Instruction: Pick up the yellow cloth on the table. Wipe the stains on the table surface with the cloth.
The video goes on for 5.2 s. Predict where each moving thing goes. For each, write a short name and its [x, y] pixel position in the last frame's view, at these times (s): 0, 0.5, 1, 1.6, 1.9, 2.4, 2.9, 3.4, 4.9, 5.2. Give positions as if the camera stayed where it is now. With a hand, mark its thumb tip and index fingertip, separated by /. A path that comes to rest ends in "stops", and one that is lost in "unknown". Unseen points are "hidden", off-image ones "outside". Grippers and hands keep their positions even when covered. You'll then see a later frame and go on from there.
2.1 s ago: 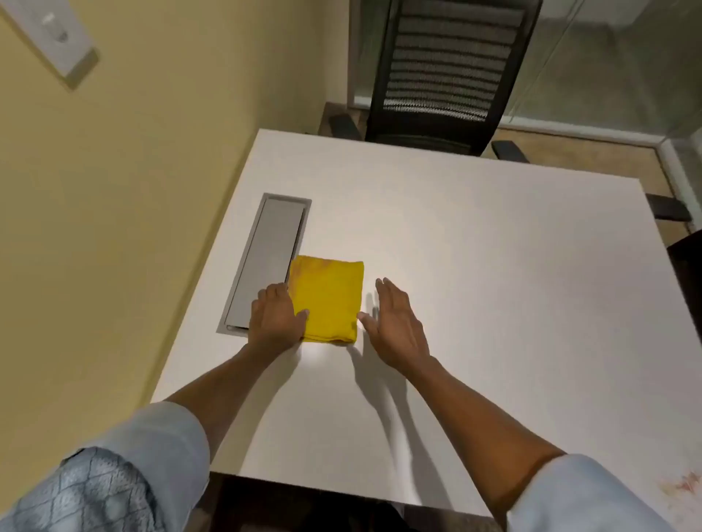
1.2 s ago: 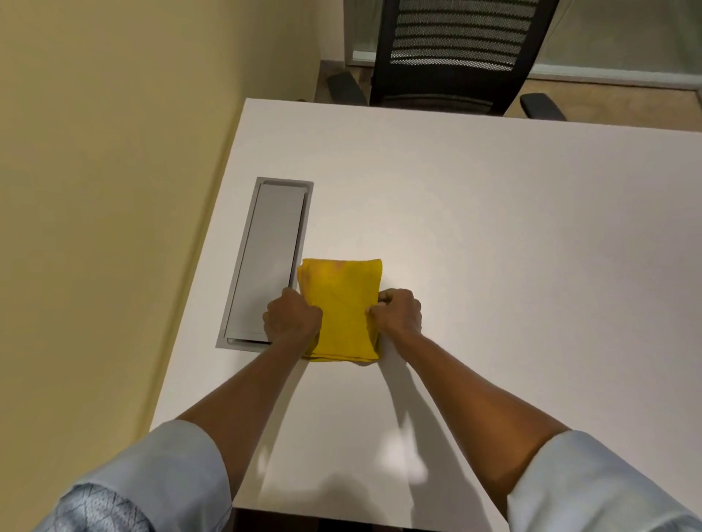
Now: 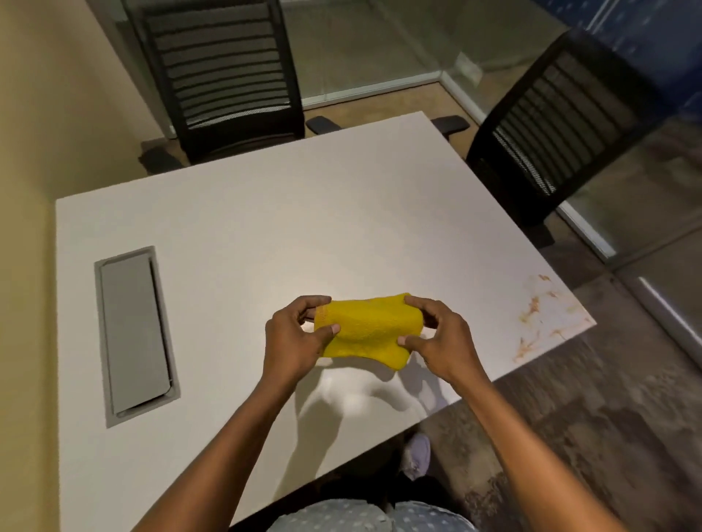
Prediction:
yellow cloth: [369, 330] [476, 355] [536, 381] [483, 357] [488, 349] [485, 362] [496, 373] [505, 374] [515, 332] [510, 344]
left hand: [337, 329]/[330, 301] [442, 342]/[435, 336] [504, 387]/[494, 371] [472, 368]/[444, 367] [448, 348]/[435, 326] [449, 343]/[445, 315] [467, 335]/[462, 306] [466, 332]/[463, 304] stops
right hand: [397, 342]/[404, 301] [513, 356]/[515, 345] [567, 356]/[586, 350] [485, 343]/[495, 326] [461, 358]/[489, 337] [462, 359]/[488, 339] [477, 370]/[496, 348] [487, 372]/[502, 348] [500, 327]/[515, 307] [491, 339]/[509, 320]

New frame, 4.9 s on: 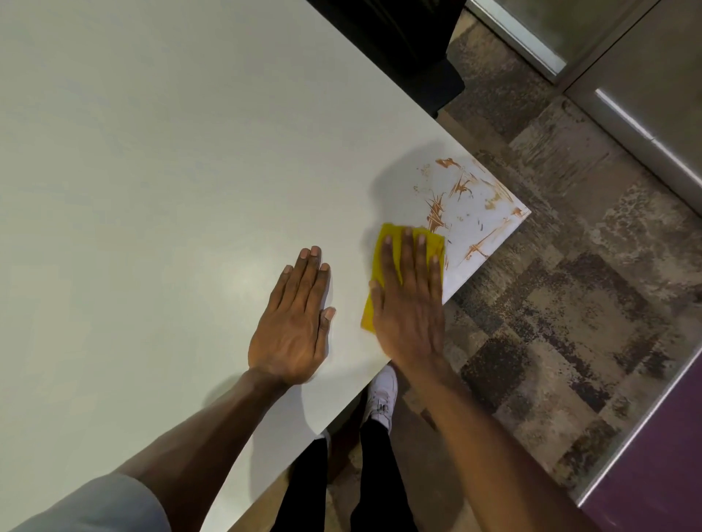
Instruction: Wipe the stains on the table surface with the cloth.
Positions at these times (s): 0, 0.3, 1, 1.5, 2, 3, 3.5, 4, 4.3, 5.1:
yellow cloth: [404, 280] [397, 304] [430, 280] [429, 282] [420, 292] [367, 250] [368, 198] [392, 170] [395, 206] [438, 262]
right hand: [380, 279]/[398, 238] [370, 305]/[391, 264] [404, 277]/[419, 240] [403, 281]/[417, 241] [392, 292]/[404, 251] [346, 260]/[329, 222] [352, 209]/[337, 171] [371, 177]/[368, 140] [371, 213]/[381, 171] [418, 270]/[423, 226]

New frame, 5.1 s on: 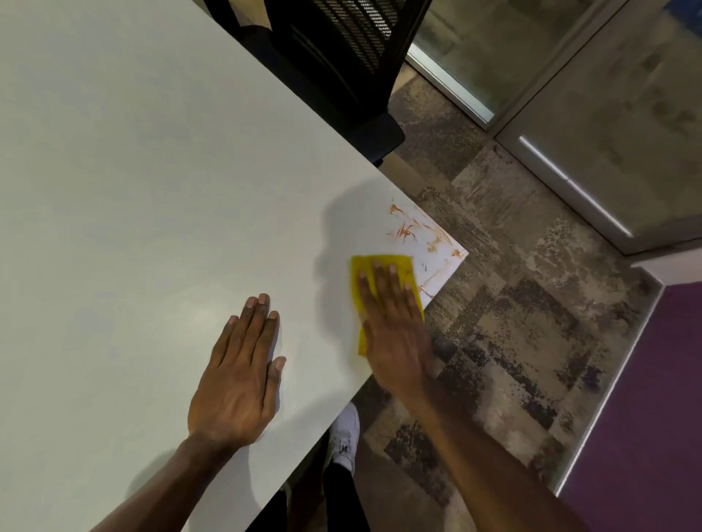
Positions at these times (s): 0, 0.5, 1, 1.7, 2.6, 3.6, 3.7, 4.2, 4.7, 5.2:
yellow cloth: [387, 305] [396, 303] [393, 298] [395, 336] [408, 333] [408, 307] [410, 284] [388, 253] [379, 248] [380, 239]
left hand: [276, 357]/[270, 311] [277, 358]/[270, 311] [277, 356]/[268, 311] [326, 321]/[302, 279] stops
right hand: [369, 313]/[371, 271] [380, 311]/[380, 270] [375, 304]/[376, 263] [383, 351]/[377, 308] [397, 348]/[391, 306] [395, 321]/[390, 277] [392, 295]/[391, 254] [370, 265]/[367, 223] [357, 256]/[358, 218] [357, 246]/[359, 207]

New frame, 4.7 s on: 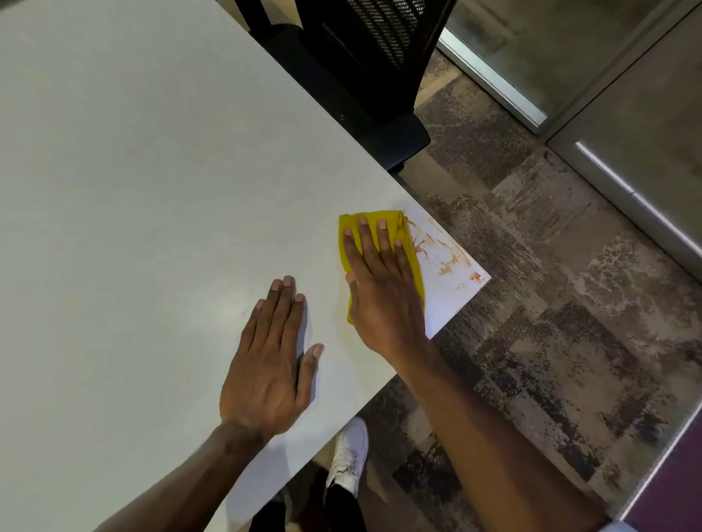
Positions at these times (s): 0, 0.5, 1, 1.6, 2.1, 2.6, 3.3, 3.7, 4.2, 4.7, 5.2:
yellow cloth: [381, 265] [383, 255] [388, 262] [390, 279] [391, 263] [397, 278] [408, 262] [410, 290] [411, 298] [430, 291] [451, 272]
right hand: [355, 273]/[359, 230] [356, 261]/[361, 218] [364, 268]/[375, 225] [368, 291]/[380, 243] [368, 275]/[381, 229] [372, 287]/[385, 243] [383, 265]/[401, 227] [382, 294]/[401, 254] [384, 302]/[400, 260] [405, 293]/[423, 255] [428, 279]/[446, 238]

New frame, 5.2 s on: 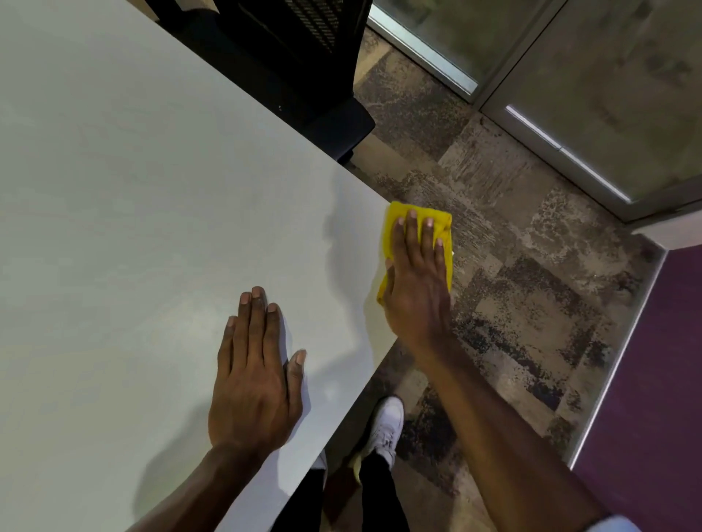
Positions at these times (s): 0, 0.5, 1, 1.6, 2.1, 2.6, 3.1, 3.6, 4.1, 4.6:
yellow cloth: [417, 255] [413, 246] [391, 244] [398, 272] [412, 294] [413, 294] [408, 295] [410, 280] [425, 277] [438, 273]
right hand: [397, 265]/[408, 222] [393, 258]/[406, 212] [365, 254]/[377, 207] [372, 284]/[392, 237] [387, 303]/[407, 260] [389, 301]/[407, 259] [384, 307]/[403, 260] [386, 285]/[404, 242] [406, 296]/[422, 239] [419, 290]/[436, 237]

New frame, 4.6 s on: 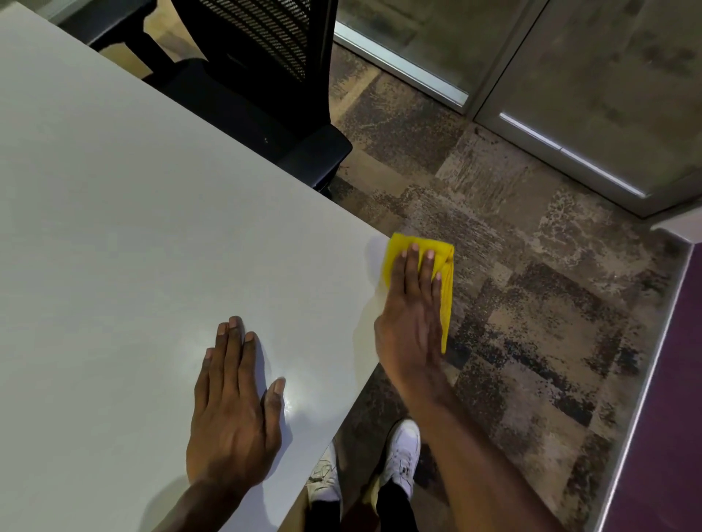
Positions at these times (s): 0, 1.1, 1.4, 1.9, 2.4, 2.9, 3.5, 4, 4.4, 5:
yellow cloth: [418, 289] [429, 290] [378, 375] [400, 291] [386, 267] [326, 335] [296, 292] [373, 251] [332, 381] [357, 371]
right hand: [401, 307]/[412, 253] [408, 308]/[428, 261] [373, 387]/[365, 346] [398, 330]/[390, 268] [376, 288]/[368, 238] [333, 372]/[290, 320] [301, 323]/[259, 285] [362, 278]/[354, 223] [323, 418]/[301, 363] [351, 404]/[338, 345]

